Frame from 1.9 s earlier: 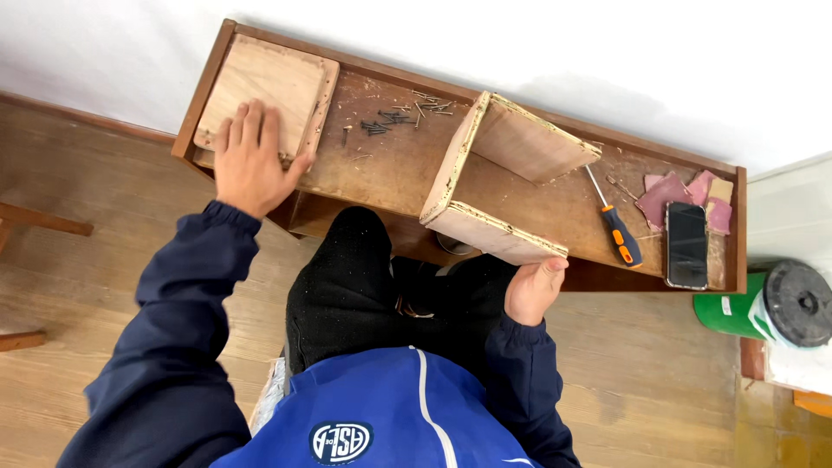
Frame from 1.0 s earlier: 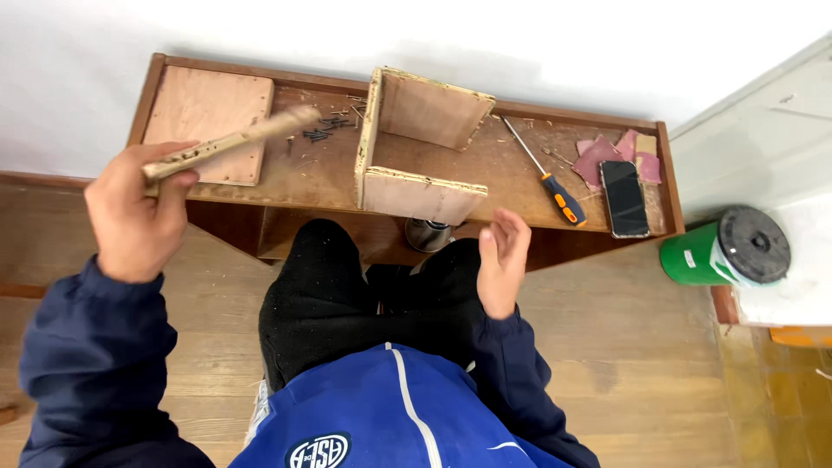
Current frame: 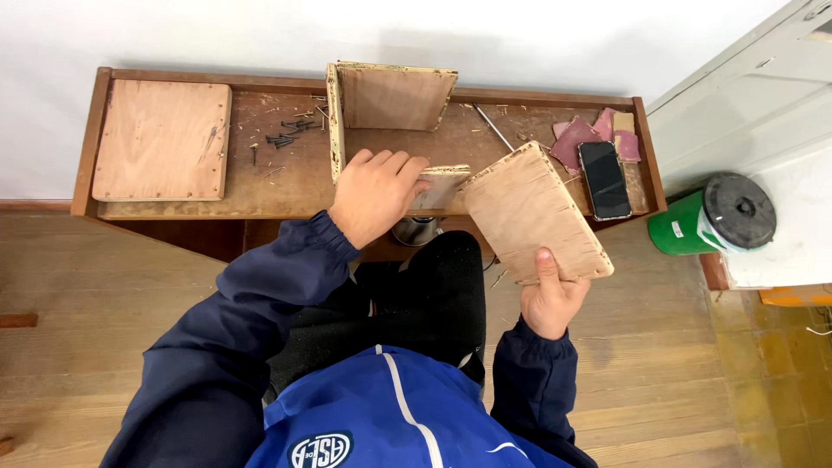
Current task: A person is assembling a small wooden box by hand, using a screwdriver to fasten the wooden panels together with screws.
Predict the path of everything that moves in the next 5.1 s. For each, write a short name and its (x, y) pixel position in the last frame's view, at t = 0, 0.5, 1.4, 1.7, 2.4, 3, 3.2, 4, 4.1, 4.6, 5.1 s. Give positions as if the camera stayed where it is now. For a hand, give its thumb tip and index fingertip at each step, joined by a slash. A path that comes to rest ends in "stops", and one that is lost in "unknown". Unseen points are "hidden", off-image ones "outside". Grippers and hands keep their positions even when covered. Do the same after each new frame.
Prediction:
plywood side panel: (533, 217) (490, 180) (460, 139) (454, 135) (450, 133) (450, 132) (451, 132) (452, 133) (451, 133) (452, 133) (442, 127)
left hand: (429, 184)/(421, 166) (432, 185)/(424, 167) (458, 203)/(442, 177) (452, 198)/(433, 180) (454, 196)/(434, 182) (452, 199)/(435, 184) (453, 197)/(436, 183) (454, 200)/(437, 180) (457, 201)/(441, 173) (454, 198)/(458, 161) (451, 198)/(453, 160)
right hand: (548, 247)/(580, 228) (489, 213)/(503, 197) (451, 214)/(454, 198) (440, 208)/(447, 193) (433, 211)/(440, 202) (434, 212)/(440, 203) (436, 210)/(441, 202) (436, 211)/(444, 202) (435, 210)/(442, 202) (433, 215)/(442, 200) (467, 115)/(461, 100)

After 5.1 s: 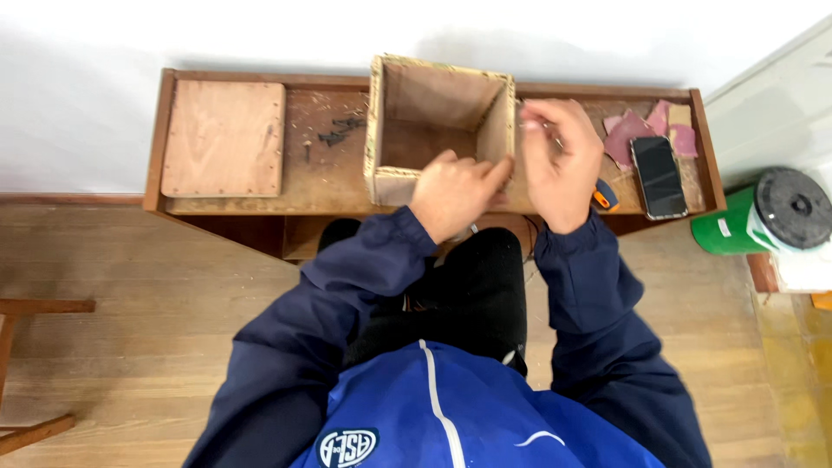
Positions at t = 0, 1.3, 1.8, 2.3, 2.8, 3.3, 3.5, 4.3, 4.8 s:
three-sided plywood box frame: (432, 130) (435, 150) (439, 138) (443, 139) (447, 133) (454, 134) stops
plywood side panel: (498, 130) (524, 100) (519, 80) (508, 136) (517, 131) (521, 133) stops
thin brass screw: hidden hidden (308, 97) (529, 191) (501, 214) stops
left hand: (504, 201)/(508, 163) (400, 191)/(396, 191) (469, 180)/(465, 177) (510, 202)/(519, 170) (515, 201)/(520, 165) stops
right hand: (531, 120)/(526, 106) (347, 95)/(351, 98) (329, 103)/(329, 98) (537, 186)/(535, 192) (505, 218)/(504, 220) (501, 217)/(502, 219) (494, 214)/(498, 219) stops

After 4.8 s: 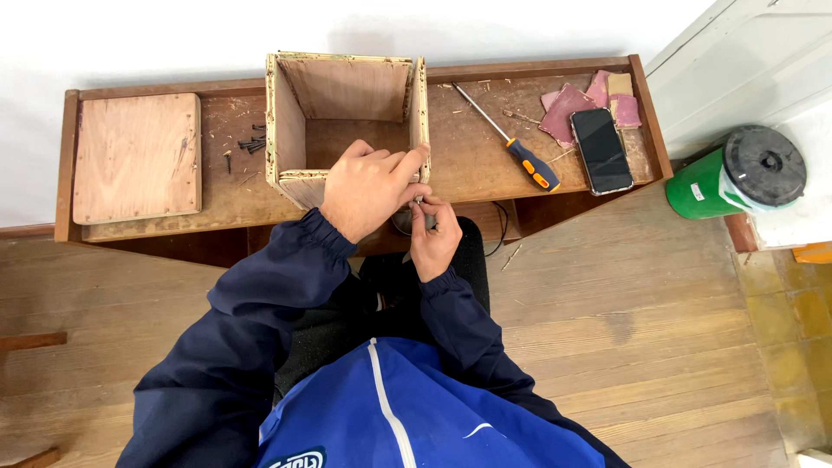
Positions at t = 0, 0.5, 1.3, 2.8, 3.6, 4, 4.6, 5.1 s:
three-sided plywood box frame: (346, 127) (347, 124) (344, 125) (344, 123) (333, 119) (358, 127) (390, 129) (376, 125)
plywood side panel: (419, 121) (418, 118) (416, 116) (413, 116) (391, 108) (413, 123) (444, 129) (433, 121)
thin brass screw: (417, 200) (446, 183) (428, 176) hidden hidden hidden hidden hidden
left hand: (426, 189)/(421, 152) (426, 187)/(421, 151) (425, 186)/(422, 152) (427, 185)/(418, 156) (419, 162)/(411, 136) (241, 94)/(245, 83) (284, 104)/(297, 102) (234, 112)/(245, 101)
right hand: (413, 202)/(419, 206) (446, 185)/(448, 184) (428, 175)/(433, 173) (415, 198)/(428, 170) (402, 183)/(434, 114) (411, 186)/(426, 156) (438, 189)/(460, 166) (425, 188)/(444, 162)

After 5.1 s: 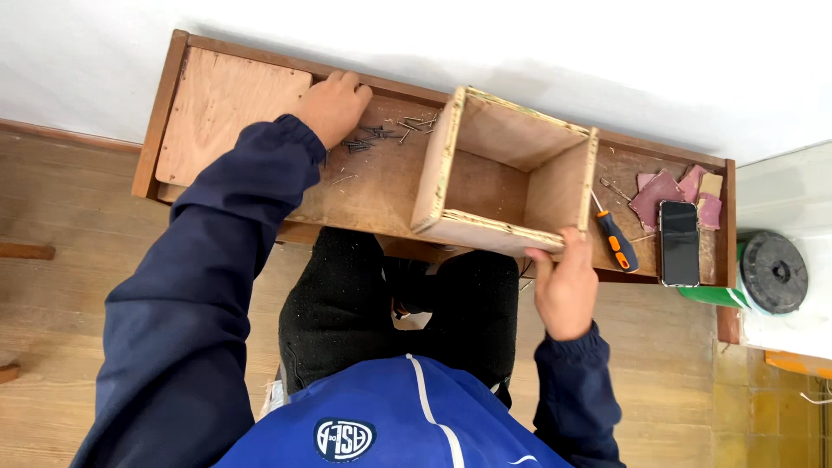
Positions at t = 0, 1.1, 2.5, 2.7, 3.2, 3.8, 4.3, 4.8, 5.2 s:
three-sided plywood box frame: (501, 173) (502, 147) (494, 155) (496, 154) (499, 157) (511, 170) (502, 166) stops
plywood side panel: (563, 190) (568, 176) (550, 162) (553, 162) (556, 163) (558, 167) (557, 163) (572, 173) (572, 171)
thin brass screw: hidden (632, 181) (572, 197) (572, 197) (572, 197) (572, 197) (572, 197) (572, 197) (581, 205)
thin brass screw: hidden (632, 178) (594, 196) stops
left hand: (345, 105)/(359, 97) (628, 181)/(632, 182) (546, 244)/(526, 212) (544, 238)/(529, 212) (548, 238)/(533, 217) (563, 241)/(598, 190) (554, 240)/(591, 205) stops
right hand: (532, 250)/(560, 232) (523, 244)/(562, 216) (505, 236)/(517, 229) (507, 235)/(519, 236) (510, 236)/(523, 243) (508, 235)/(522, 241) (506, 237)/(523, 237) (558, 201)/(567, 195) (572, 201)/(573, 198)

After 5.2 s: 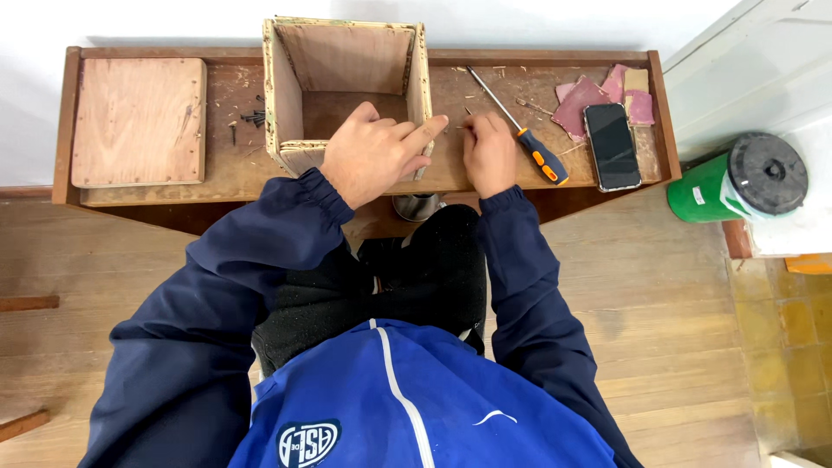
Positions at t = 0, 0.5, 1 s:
thin brass screw: (465, 127) (442, 145) (437, 143)
right hand: (468, 130)/(467, 126) (454, 142)/(455, 140) (448, 143)/(449, 141)

